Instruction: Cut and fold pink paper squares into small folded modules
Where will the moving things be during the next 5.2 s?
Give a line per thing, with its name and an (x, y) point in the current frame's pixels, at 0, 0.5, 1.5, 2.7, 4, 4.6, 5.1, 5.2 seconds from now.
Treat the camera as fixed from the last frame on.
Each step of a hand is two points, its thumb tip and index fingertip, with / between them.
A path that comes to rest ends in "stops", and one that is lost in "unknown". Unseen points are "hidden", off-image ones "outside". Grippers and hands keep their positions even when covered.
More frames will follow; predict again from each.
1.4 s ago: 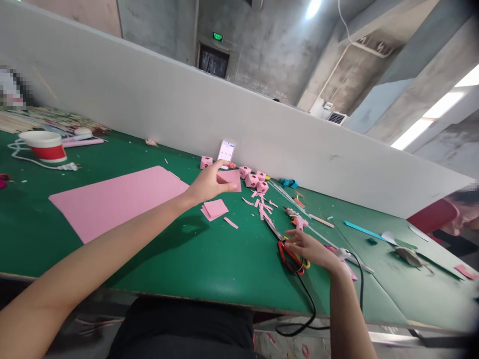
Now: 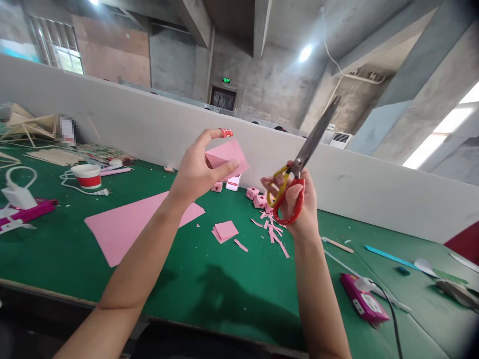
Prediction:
red and yellow scissors: (296, 170) (277, 189) (270, 193) stops
right hand: (291, 184)/(286, 165) (271, 211)/(267, 166) (254, 210)/(257, 181) (246, 209)/(258, 178) (247, 208)/(255, 183) stops

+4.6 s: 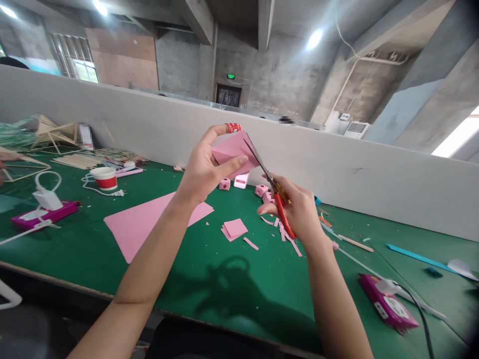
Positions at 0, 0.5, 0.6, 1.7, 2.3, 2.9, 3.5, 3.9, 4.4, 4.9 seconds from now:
pink paper square: (236, 155) (238, 154) (238, 154) (239, 155) (242, 158) (242, 159) (241, 163) stops
left hand: (251, 160)/(239, 131) (250, 163)/(240, 131) (250, 163)/(240, 131) (254, 159)/(243, 134) (254, 164)/(247, 138) (254, 162)/(249, 158) (251, 155)/(248, 167) (251, 153)/(245, 169) stops
right hand: (254, 206)/(264, 179) (256, 204)/(266, 178) (256, 204)/(265, 179) (260, 203)/(261, 182) (260, 199)/(260, 181) (261, 198)/(260, 181) (260, 201)/(258, 187) stops

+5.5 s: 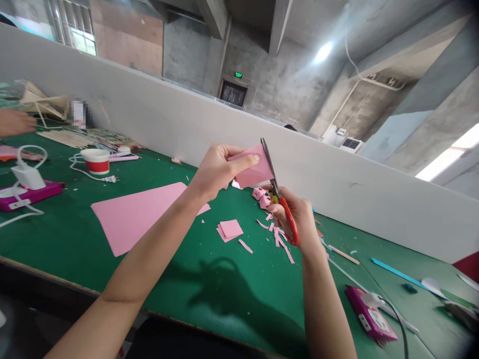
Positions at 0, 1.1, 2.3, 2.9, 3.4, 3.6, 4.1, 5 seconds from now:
left hand: (263, 158)/(244, 175) (259, 158)/(240, 170) (258, 152)/(233, 167) (260, 154)/(244, 170) (259, 156)/(242, 172) stops
right hand: (266, 206)/(261, 192) (298, 216)/(265, 186) (282, 207)/(261, 192) (279, 209)/(260, 196) (281, 213)/(259, 196) (282, 215)/(259, 197) (279, 213)/(259, 197) (280, 210)/(261, 200)

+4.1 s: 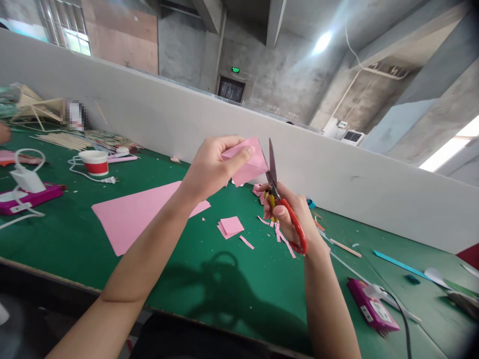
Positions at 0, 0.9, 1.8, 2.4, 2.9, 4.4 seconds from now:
right hand: (277, 208)/(258, 193) (278, 205)/(259, 195) (277, 203)/(258, 196) (274, 202)/(258, 197) (276, 201)/(258, 197) (269, 199)/(258, 201)

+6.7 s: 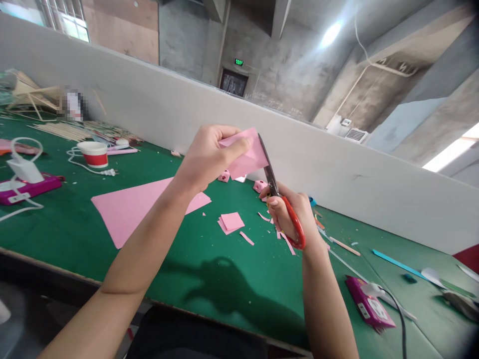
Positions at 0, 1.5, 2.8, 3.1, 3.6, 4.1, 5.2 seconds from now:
red and yellow scissors: (274, 186) (264, 225) (258, 239) (270, 242) stops
pink paper square: (245, 153) (246, 161) (214, 204) stops
pink paper square: (232, 221) (232, 221) (232, 221) (232, 221) (231, 222) (236, 210) (252, 231)
left hand: (253, 141)/(228, 156) (251, 158)/(250, 145) (226, 204)/(229, 191) (239, 227)/(236, 210) (226, 223)/(232, 211) (230, 210)/(228, 205) (239, 225)/(239, 218)
right hand: (265, 192)/(262, 201) (259, 227)/(265, 223) (247, 234)/(251, 222) (239, 238)/(244, 224) (236, 215)/(236, 218) (250, 216)/(247, 215) (243, 227)/(240, 224)

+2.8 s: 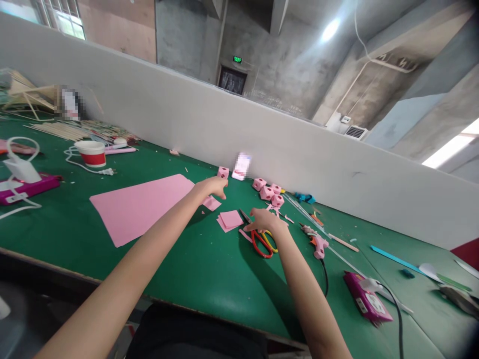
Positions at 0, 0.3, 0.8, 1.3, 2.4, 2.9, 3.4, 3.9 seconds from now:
red and yellow scissors: (256, 235) (268, 238) stops
pink paper square: (231, 219) (231, 219) (231, 218) (232, 207) (240, 227) stops
left hand: (224, 202)/(228, 189) (238, 225)/(235, 208) (225, 221)/(231, 209) (229, 207)/(226, 202) (238, 223)/(238, 215) (239, 223)/(237, 213) (237, 223)/(234, 211) (237, 221)/(233, 210)
right hand: (246, 232)/(250, 219) (238, 235)/(243, 222) (235, 213)/(235, 215) (249, 213)/(245, 213) (242, 224)/(239, 222) (243, 222)/(241, 221) (244, 220)/(243, 224) (246, 218)/(245, 222)

